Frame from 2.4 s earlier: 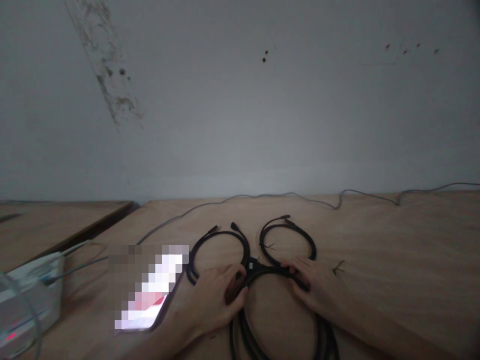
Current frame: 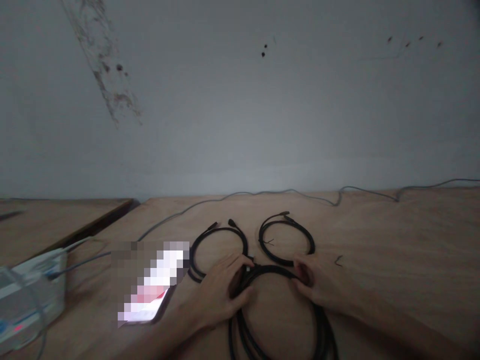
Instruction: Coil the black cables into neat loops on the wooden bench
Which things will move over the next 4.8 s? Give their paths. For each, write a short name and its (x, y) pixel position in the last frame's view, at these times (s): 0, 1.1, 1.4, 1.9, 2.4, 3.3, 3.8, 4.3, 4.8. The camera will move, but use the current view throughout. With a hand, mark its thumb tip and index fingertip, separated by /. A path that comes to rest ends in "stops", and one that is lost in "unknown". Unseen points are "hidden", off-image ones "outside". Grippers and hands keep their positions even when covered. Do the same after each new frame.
thin black twist tie: (338, 260) (338, 260) (338, 260) (338, 260) (338, 260) (328, 266) (322, 270) (320, 268) (317, 266)
left hand: (253, 290)/(255, 270) (256, 290)/(257, 272) (255, 286)/(255, 273) (254, 284)/(253, 272) (246, 269)/(252, 269) (245, 288)/(253, 277) (246, 289)/(241, 284) stops
right hand: (298, 280)/(301, 281) (292, 273)/(290, 267) (288, 275)/(293, 271) (293, 272)/(295, 273) (292, 272)/(287, 271) (298, 270)/(295, 269) (337, 267)/(320, 267) unknown

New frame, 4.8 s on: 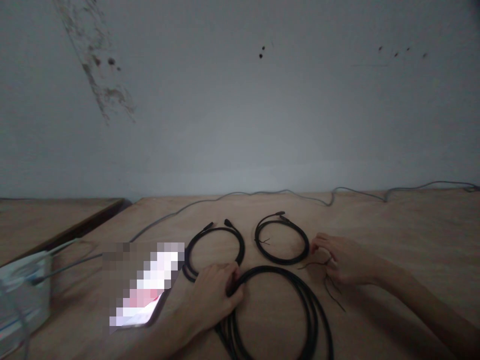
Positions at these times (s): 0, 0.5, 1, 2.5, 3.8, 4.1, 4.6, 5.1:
thin black twist tie: (312, 264) (306, 265) (309, 270) (313, 253) (282, 280) (279, 278) stops
right hand: (330, 266)/(316, 261) (319, 266)/(306, 266) (321, 271)/(303, 265) (306, 253)/(303, 257) (286, 261)/(282, 263) (277, 259)/(276, 261) (279, 259)/(280, 264) (284, 274)/(277, 277)

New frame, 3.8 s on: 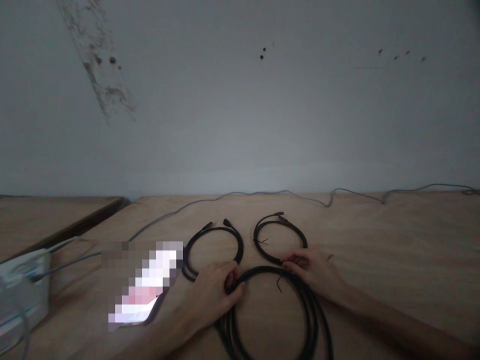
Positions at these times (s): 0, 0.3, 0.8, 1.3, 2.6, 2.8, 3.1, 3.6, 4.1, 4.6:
thin black twist tie: (280, 280) (277, 278) (277, 278) (276, 278) (272, 271) (272, 269) (270, 272) (270, 271) (273, 281) (273, 277)
right hand: (284, 262)/(280, 264) (275, 259)/(274, 262) (278, 259)/(278, 264) (282, 274)/(275, 277) (279, 273)/(270, 275) (278, 270)/(271, 270) (274, 272)/(268, 269) (275, 270)/(266, 268) (275, 289)/(270, 272) (277, 278)/(265, 272)

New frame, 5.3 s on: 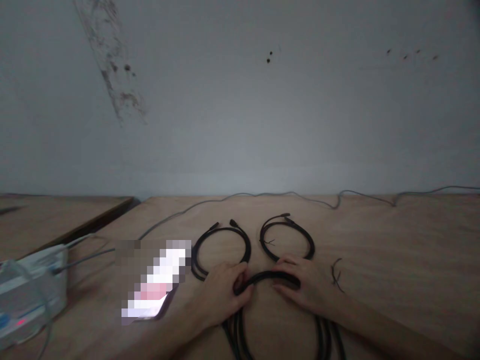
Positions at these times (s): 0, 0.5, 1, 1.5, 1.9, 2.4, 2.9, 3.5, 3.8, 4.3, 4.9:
thin black twist tie: (277, 279) (276, 271) (273, 269) (273, 274) (275, 274) (279, 282) (277, 277) (277, 279) (277, 278) (278, 275) (279, 270)
right hand: (278, 284)/(269, 277) (279, 272)/(274, 272) (278, 272)/(271, 269) (276, 276)/(269, 269) (280, 275)/(274, 274) (282, 278)/(279, 283) (282, 274)/(279, 282) (285, 281)/(277, 284) (286, 278)/(278, 285) (282, 279)/(279, 283) (282, 271)/(276, 266)

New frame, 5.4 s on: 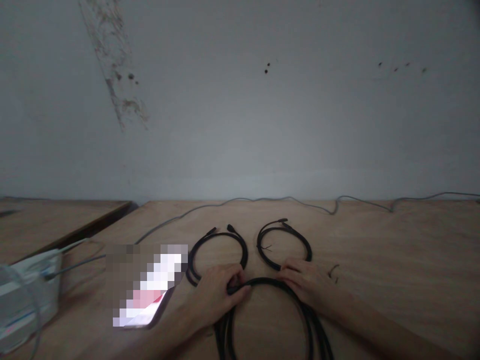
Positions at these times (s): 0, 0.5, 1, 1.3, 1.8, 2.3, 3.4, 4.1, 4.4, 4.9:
thin black twist tie: (281, 277) (278, 280) (273, 280) (275, 281) (269, 282) (274, 284) (275, 280) stops
right hand: (284, 279)/(277, 283) (283, 282)/(275, 281) (277, 282)/(272, 275) (277, 283)/(270, 282) (281, 281)/(268, 283) (288, 285)/(271, 295) (280, 280)/(271, 284) (279, 288)/(274, 289) (279, 289)/(275, 274) (279, 283)/(275, 285)

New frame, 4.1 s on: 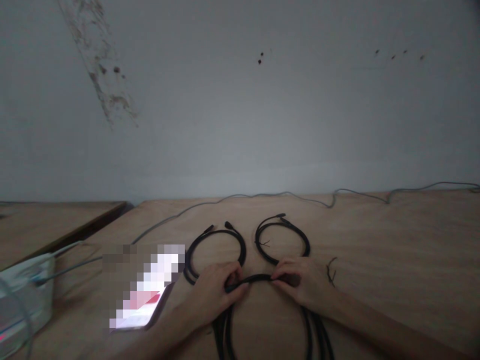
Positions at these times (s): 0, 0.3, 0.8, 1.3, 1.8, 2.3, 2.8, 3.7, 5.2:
right hand: (278, 283)/(273, 284) (277, 284)/(273, 270) (277, 278)/(273, 280) (285, 273)/(276, 278) (282, 276)/(275, 273) (281, 274)/(275, 273) (282, 280)/(277, 277) (281, 280)/(272, 276) (276, 280)/(274, 277)

